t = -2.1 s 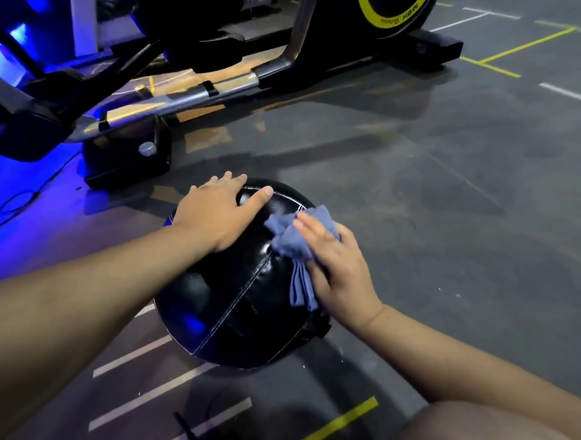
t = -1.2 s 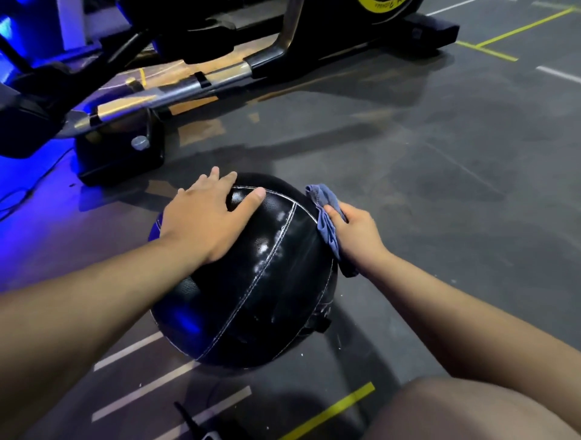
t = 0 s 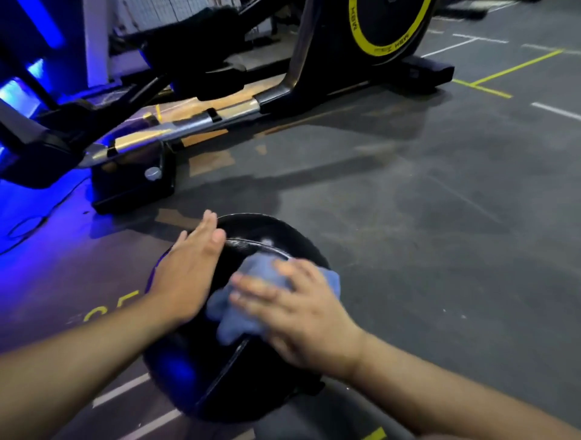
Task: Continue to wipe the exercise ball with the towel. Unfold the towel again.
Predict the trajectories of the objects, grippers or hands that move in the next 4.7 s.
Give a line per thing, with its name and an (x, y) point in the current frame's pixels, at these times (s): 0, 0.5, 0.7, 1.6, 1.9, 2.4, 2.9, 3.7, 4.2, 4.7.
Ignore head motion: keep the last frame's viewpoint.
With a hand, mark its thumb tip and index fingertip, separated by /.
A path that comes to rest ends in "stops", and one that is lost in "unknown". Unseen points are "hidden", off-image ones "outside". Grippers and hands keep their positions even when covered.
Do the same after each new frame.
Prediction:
black leather exercise ball: (241, 318) (254, 371) (271, 394) outside stops
blue towel: (265, 292) (371, 267) (396, 257) (327, 280) (291, 314) (216, 290) (264, 344) (212, 268) (202, 214) (246, 240)
left hand: (228, 235)/(221, 210) (230, 307)/(251, 265) (246, 352)/(254, 269) (271, 314)/(267, 237) (248, 256)/(248, 256) (114, 136)/(141, 249) (289, 337)/(239, 271) (106, 192)/(63, 194) (6, 100)/(6, 73) (100, 160)/(116, 141)
right hand: (268, 302)/(247, 276) (354, 224)/(339, 234) (369, 206)/(356, 224) (338, 121)/(289, 163) (282, 101)/(274, 209) (344, 246)/(317, 240) (311, 285)/(293, 284) (346, 141)/(335, 153) outside (396, 81)/(382, 83)

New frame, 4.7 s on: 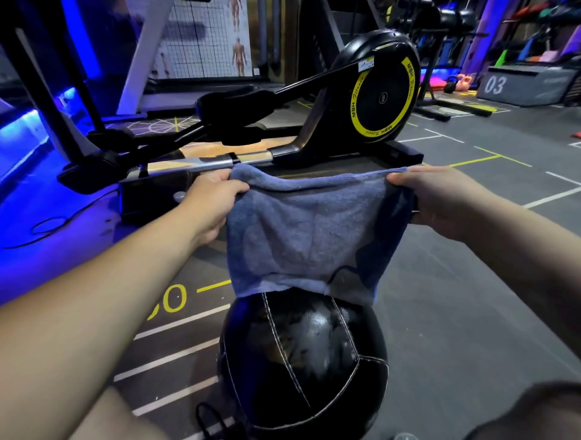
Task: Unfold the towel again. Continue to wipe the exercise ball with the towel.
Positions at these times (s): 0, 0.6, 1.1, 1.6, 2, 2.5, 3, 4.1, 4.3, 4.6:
blue towel: (313, 233) (319, 245) (305, 295) (305, 299) (310, 287) (312, 255) (310, 297) (319, 321) (320, 317) (330, 318)
left hand: (247, 187)/(257, 179) (231, 218)/(235, 209) (232, 265)/(234, 261) (280, 341)/(279, 271) (255, 289)/(266, 280) (247, 228)/(247, 228) (292, 303)/(296, 279) (308, 316)/(301, 282) (316, 321)/(302, 278) (334, 345)/(305, 283)
right hand: (385, 178)/(381, 178) (421, 215)/(402, 215) (379, 254)/(379, 256) (340, 332)/(340, 277) (356, 295)/(347, 289) (374, 226)/(364, 234) (350, 277)/(362, 299) (354, 297)/(366, 314) (360, 294)/(363, 303) (361, 273)/(373, 280)

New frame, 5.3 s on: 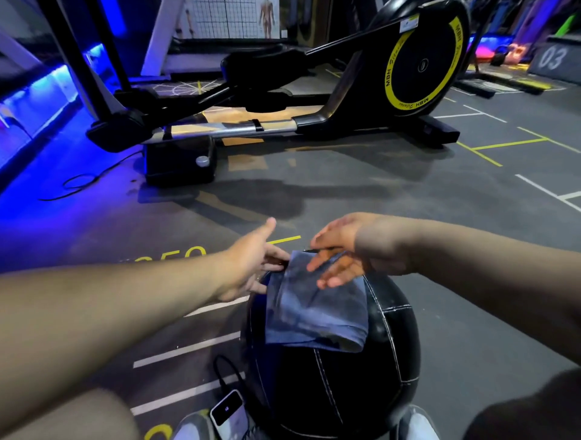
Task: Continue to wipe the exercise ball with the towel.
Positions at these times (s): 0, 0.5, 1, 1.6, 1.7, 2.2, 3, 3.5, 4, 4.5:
black leather exercise ball: (330, 349) (330, 349) (330, 349) (330, 349) (330, 349) (330, 349) (330, 349) (345, 325) (359, 314) (351, 312)
blue towel: (317, 303) (312, 313) (313, 312) (300, 317) (299, 312) (299, 312) (338, 284) (350, 258) (349, 285) (384, 269)
left hand: (285, 227)/(295, 265) (318, 273)/(276, 276) (307, 262)/(298, 271) (280, 297)/(272, 303) (275, 297)/(264, 302) (290, 284)/(274, 288) (315, 281)/(308, 253) (320, 359)/(294, 254) (338, 327)/(314, 247) (310, 326)/(294, 243)
right hand: (315, 246)/(318, 251) (338, 272)/(358, 278) (331, 269)/(328, 261) (312, 268)/(316, 268) (313, 265)/(317, 263) (322, 275)/(335, 279) (341, 290)/(354, 245) (356, 278)/(348, 249) (350, 323)/(328, 287) (386, 281)/(378, 261)

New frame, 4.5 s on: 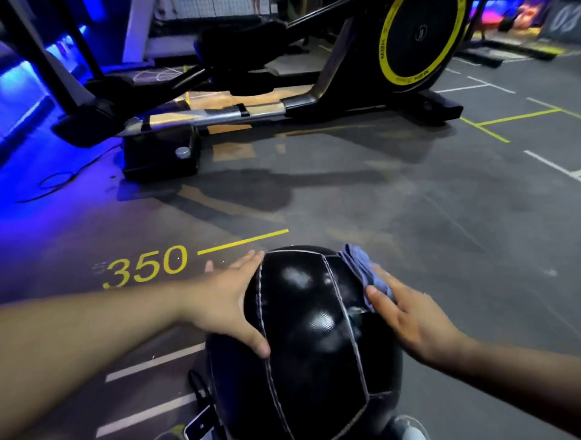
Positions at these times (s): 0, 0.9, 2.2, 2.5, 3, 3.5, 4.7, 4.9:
black leather exercise ball: (304, 349) (270, 328) (287, 300) (300, 300) (340, 315) (362, 311) (403, 309) (408, 311)
blue towel: (365, 274) (307, 247) (330, 254) (355, 249) (413, 247) (368, 243) (393, 224) (390, 222)
left hand: (271, 351)/(262, 247) (241, 268)/(237, 236) (245, 197)/(242, 217) (270, 229)/(262, 226) (296, 324)/(311, 229) (354, 302)/(346, 231) (367, 316)/(376, 226) (378, 320)/(377, 226)
right hand: (367, 289)/(359, 264) (311, 251)/(306, 233) (329, 296)/(338, 238) (356, 267)/(365, 230) (413, 254)/(404, 265) (362, 274)/(346, 245) (390, 225)/(390, 207) (392, 223)/(387, 210)

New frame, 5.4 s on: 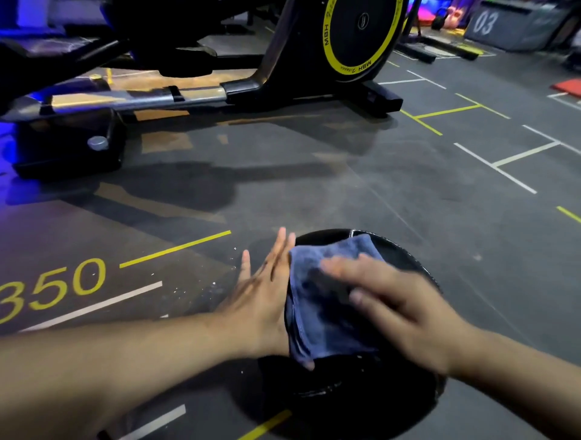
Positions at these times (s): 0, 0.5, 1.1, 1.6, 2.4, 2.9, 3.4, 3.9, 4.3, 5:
black leather exercise ball: (352, 334) (350, 329) (337, 317) (342, 320) (340, 314) (338, 308) (339, 312) stops
blue towel: (334, 298) (329, 277) (296, 250) (335, 352) (340, 315) (303, 256) (308, 261) (332, 307) (341, 306) (369, 254)
left hand: (317, 359)/(297, 233) (362, 297)/(362, 256) (314, 237)/(306, 214) (311, 381)/(360, 359) (360, 349)/(379, 314) (292, 234)/(306, 222) (338, 277)/(335, 232) (356, 338)/(363, 284) (341, 294)/(314, 243) (314, 246)/(311, 217)
right hand: (354, 291)/(327, 265) (370, 260)/(355, 237) (351, 255)/(341, 229) (363, 250)/(350, 229) (362, 244)/(352, 225) (365, 241)/(352, 220) (358, 245)/(349, 224) (369, 240)/(352, 226) (354, 264)/(346, 247) (344, 260)/(359, 219)

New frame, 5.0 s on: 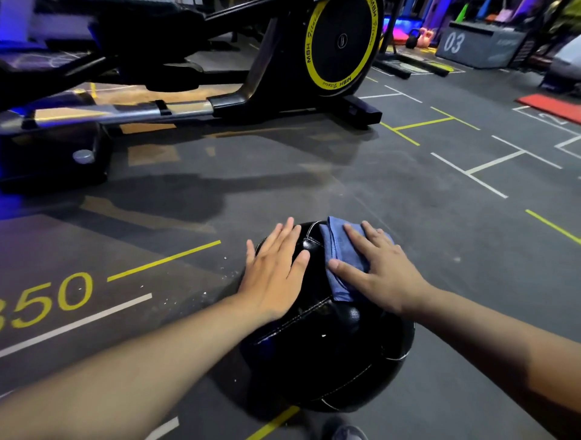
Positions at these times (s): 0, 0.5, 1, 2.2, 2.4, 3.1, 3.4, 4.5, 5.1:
black leather exercise ball: (327, 316) (327, 310) (314, 303) (299, 363) (297, 359) (283, 358) (292, 351) (291, 316) (342, 356)
blue towel: (354, 256) (356, 255) (347, 282) (317, 270) (314, 268) (282, 299) (323, 253) (338, 245) (351, 265)
left hand: (303, 251)/(299, 223) (308, 244)/(307, 222) (291, 243)/(292, 219) (275, 364)/(256, 281) (297, 370)/(248, 259) (261, 374)/(231, 260) (281, 360)/(248, 252) (244, 267)/(237, 256) (265, 267)/(272, 267)
right hand: (332, 263)/(344, 224) (354, 267)/(346, 241) (356, 289)/(343, 266) (316, 265)/(304, 261) (308, 274)/(297, 250) (293, 325)/(275, 282) (317, 252)/(308, 244) (336, 234)/(327, 243) (354, 261)/(342, 259)

